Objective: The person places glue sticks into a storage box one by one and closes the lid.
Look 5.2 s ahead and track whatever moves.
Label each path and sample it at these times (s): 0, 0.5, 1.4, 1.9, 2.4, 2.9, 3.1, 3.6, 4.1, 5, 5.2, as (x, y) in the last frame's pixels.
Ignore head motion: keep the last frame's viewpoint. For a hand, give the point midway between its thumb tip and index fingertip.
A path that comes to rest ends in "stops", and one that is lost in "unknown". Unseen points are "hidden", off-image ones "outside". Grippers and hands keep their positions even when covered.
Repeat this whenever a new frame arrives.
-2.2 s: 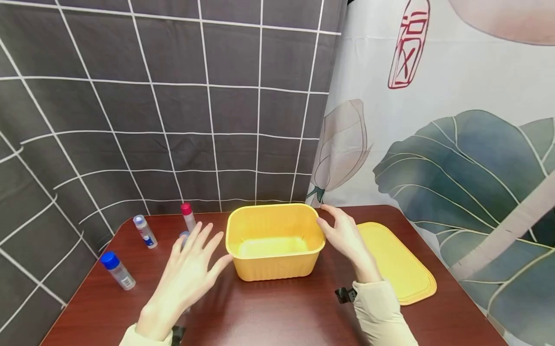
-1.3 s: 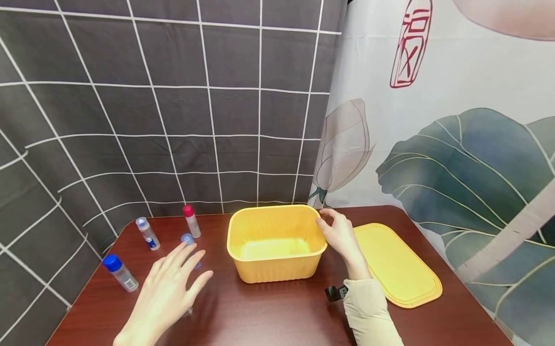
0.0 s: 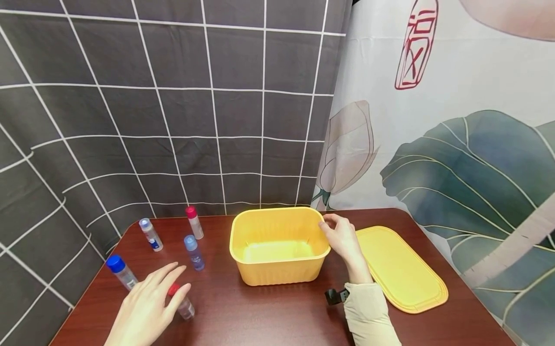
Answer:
clear glue stick with bright red cap: (182, 303) (182, 303) (182, 303) (181, 299) (183, 299) (193, 291) (198, 284) (208, 267) (216, 248) (229, 242) (231, 240)
left hand: (192, 280) (189, 284) (185, 290) (183, 292) (187, 292) (198, 280) (203, 274) (215, 257) (224, 241) (237, 232) (239, 230)

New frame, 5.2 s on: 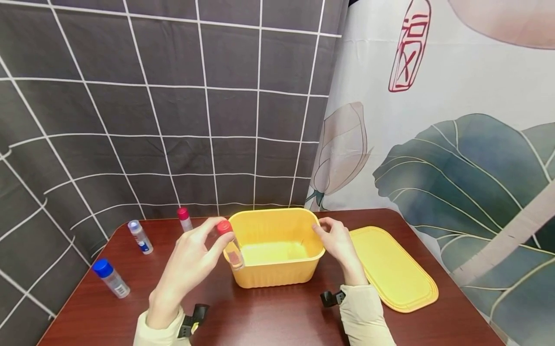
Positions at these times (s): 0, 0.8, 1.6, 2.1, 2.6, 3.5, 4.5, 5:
clear glue stick with bright red cap: (231, 246) (250, 237) (270, 232) (275, 236) (277, 241) (292, 233) (300, 234) (301, 235)
left hand: (234, 232) (253, 225) (276, 225) (280, 228) (288, 234) (299, 228) (306, 228) (309, 228)

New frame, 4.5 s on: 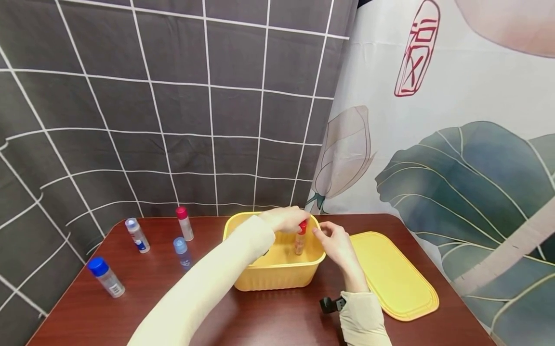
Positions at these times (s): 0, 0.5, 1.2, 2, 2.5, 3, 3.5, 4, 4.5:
left hand: (307, 231) (310, 232) (302, 223) (235, 221) (194, 222) (188, 232) (186, 242) stops

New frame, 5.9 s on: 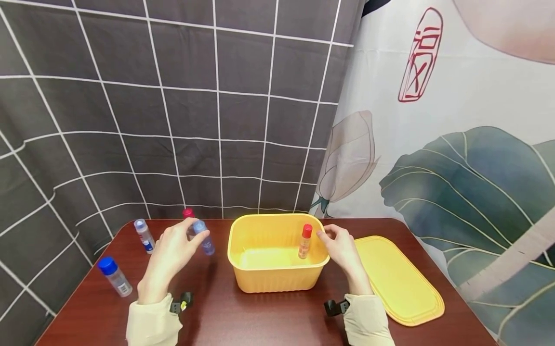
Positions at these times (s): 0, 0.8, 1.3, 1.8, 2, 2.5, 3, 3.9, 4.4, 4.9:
light blue glue stick: (204, 238) (207, 220) (238, 216) (268, 222) (274, 224) (283, 229) (294, 237) (294, 240) stops
left hand: (206, 229) (210, 210) (245, 205) (276, 214) (284, 217) (289, 225) (299, 232) (299, 234) (301, 235) (305, 236)

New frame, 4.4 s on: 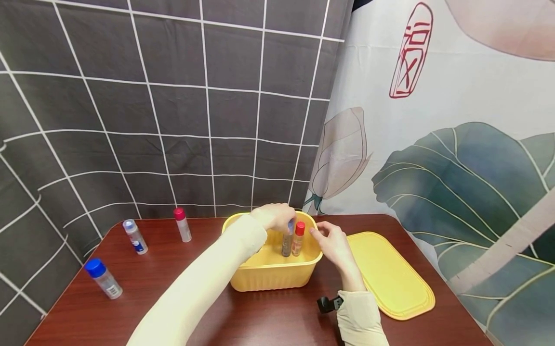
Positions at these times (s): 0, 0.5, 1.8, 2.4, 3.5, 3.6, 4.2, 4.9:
left hand: (294, 233) (297, 234) (251, 225) (195, 228) (103, 249) (102, 253) (103, 261) (100, 268)

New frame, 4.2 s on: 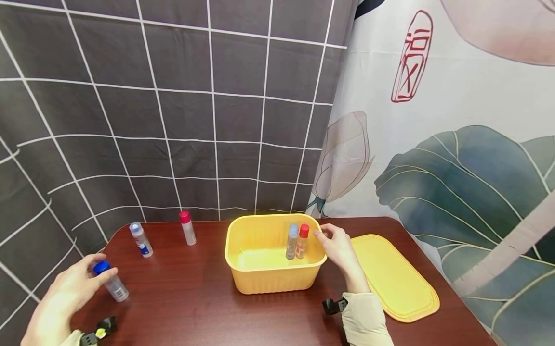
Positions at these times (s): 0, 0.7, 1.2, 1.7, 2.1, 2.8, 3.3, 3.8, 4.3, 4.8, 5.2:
clear glue stick with dark blue cap: (111, 282) (111, 282) (111, 283) (120, 274) (130, 265) (164, 253) (180, 248) (193, 230) (201, 209) (230, 208) (256, 215)
left hand: (111, 263) (108, 269) (107, 269) (116, 262) (128, 254) (164, 244) (179, 240) (192, 219) (203, 199) (234, 198) (263, 207)

